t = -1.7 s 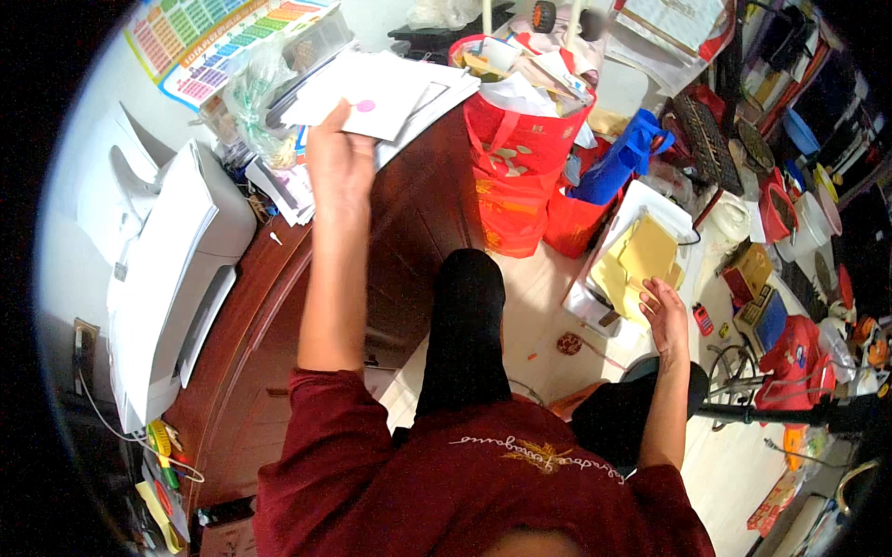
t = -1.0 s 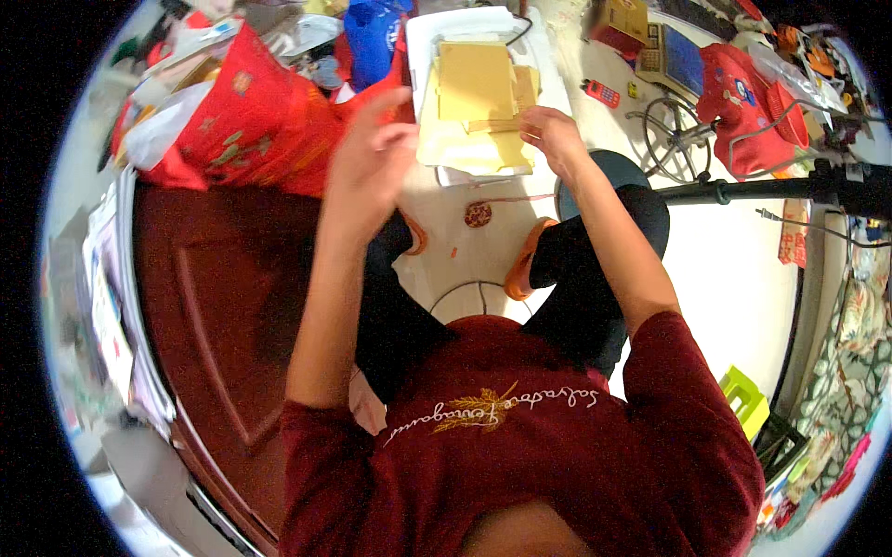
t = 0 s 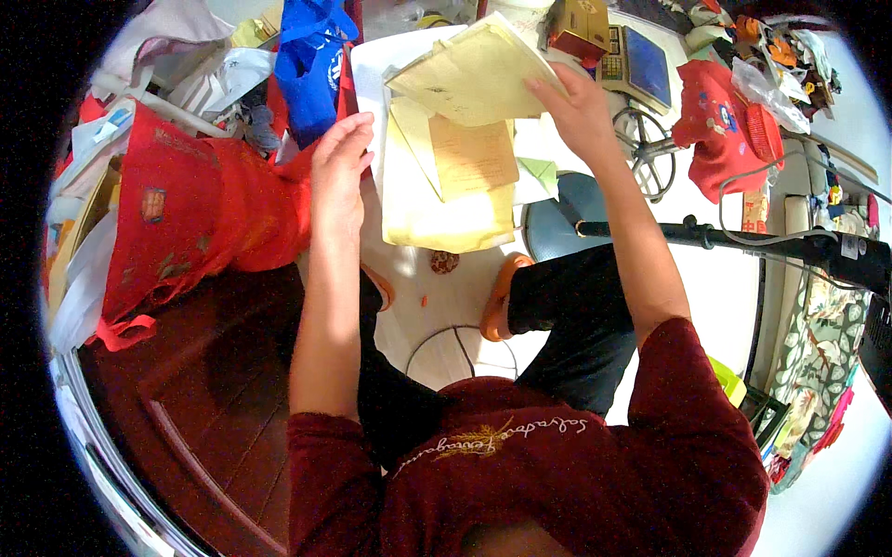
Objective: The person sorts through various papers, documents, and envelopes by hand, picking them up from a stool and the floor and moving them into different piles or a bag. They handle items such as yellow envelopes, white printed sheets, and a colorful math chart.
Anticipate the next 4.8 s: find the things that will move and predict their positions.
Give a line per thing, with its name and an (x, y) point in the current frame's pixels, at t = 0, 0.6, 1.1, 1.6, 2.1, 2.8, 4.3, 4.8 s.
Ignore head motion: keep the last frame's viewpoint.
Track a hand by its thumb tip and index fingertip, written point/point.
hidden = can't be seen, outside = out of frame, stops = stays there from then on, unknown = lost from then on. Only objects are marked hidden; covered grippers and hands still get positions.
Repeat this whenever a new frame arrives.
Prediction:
folded cream and tan paper with scribbles: (481, 67) (454, 128) (494, 88) (494, 72) (390, 105) (431, 121) (430, 137) (440, 142)
pale yellow sheets with red edge: (449, 86) (409, 162) (414, 168) (418, 196) stops
left hand: (366, 125)/(372, 115) (359, 135)/(380, 128) (351, 155)/(369, 147) (371, 133)/(341, 123) (312, 123)/(319, 95) (371, 127)/(355, 92) (332, 140)/(347, 125) (361, 149)/(373, 139)
right hand: (530, 85)/(529, 75) (507, 102)/(481, 109) (552, 79)/(532, 75) (574, 72)/(550, 59) (501, 106)/(470, 105) (517, 95)/(473, 94) (498, 109)/(469, 111) (513, 97)/(467, 104)

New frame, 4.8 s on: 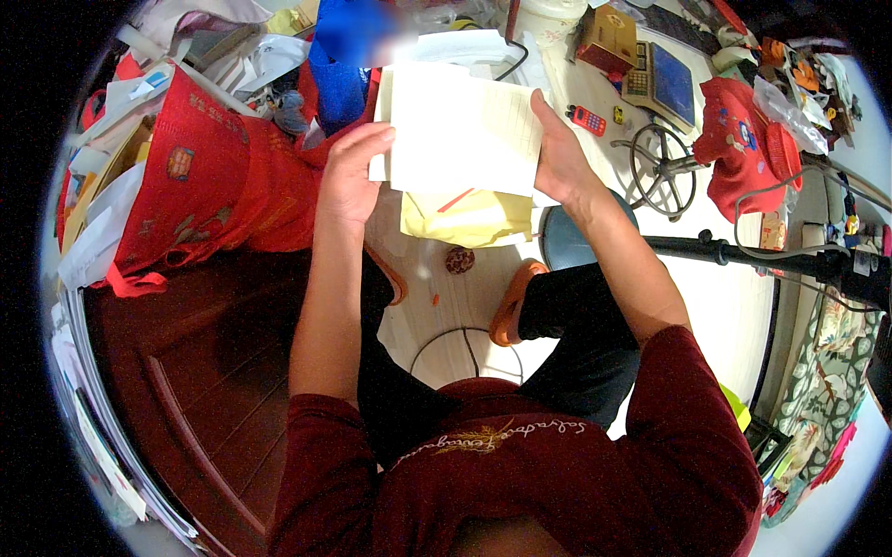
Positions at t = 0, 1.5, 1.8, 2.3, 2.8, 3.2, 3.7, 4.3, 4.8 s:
folded cream and tan paper with scribbles: (460, 130) (456, 138) (452, 114) (475, 93) (436, 115) (447, 123) (460, 105) (498, 132) (486, 132)
left hand: (385, 134)/(397, 126) (361, 133)/(375, 123) (317, 129)/(336, 111) (335, 131)/(355, 119) (382, 127)/(384, 105) (392, 128)/(400, 102) (388, 135)/(419, 104) (430, 153)/(436, 146) (404, 156)/(415, 151)
right hand: (534, 96)/(490, 101) (512, 131)/(501, 123) (542, 116)/(532, 109) (550, 104)/(530, 101) (497, 144)/(497, 117) (493, 153)/(482, 111) (529, 139)/(518, 121) (610, 86)/(599, 82) (607, 82)/(604, 82)

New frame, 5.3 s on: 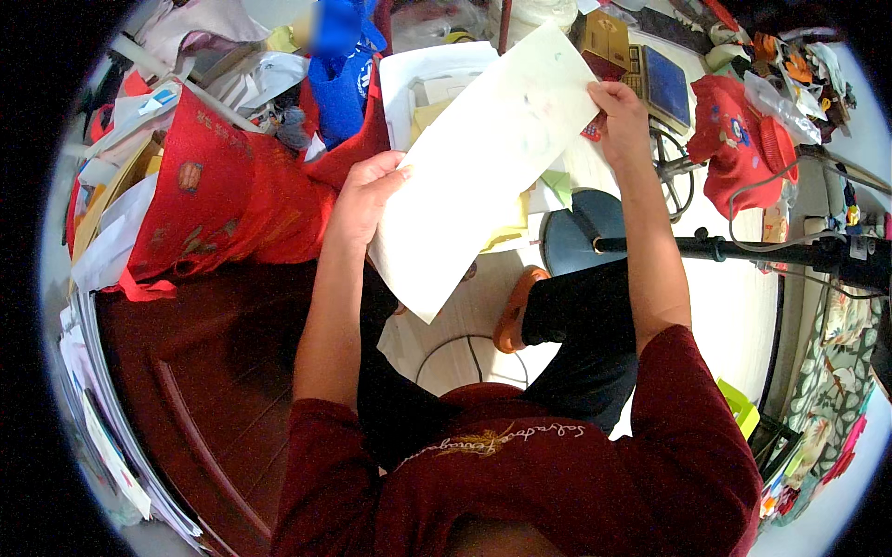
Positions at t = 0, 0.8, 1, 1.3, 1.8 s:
folded cream and tan paper with scribbles: (481, 167) (466, 152) (474, 160) (479, 159) (479, 184)
right hand: (593, 84)/(595, 86) (653, 81)/(643, 73) (637, 74)/(626, 65) (626, 75)/(617, 69) (586, 105)/(578, 81)

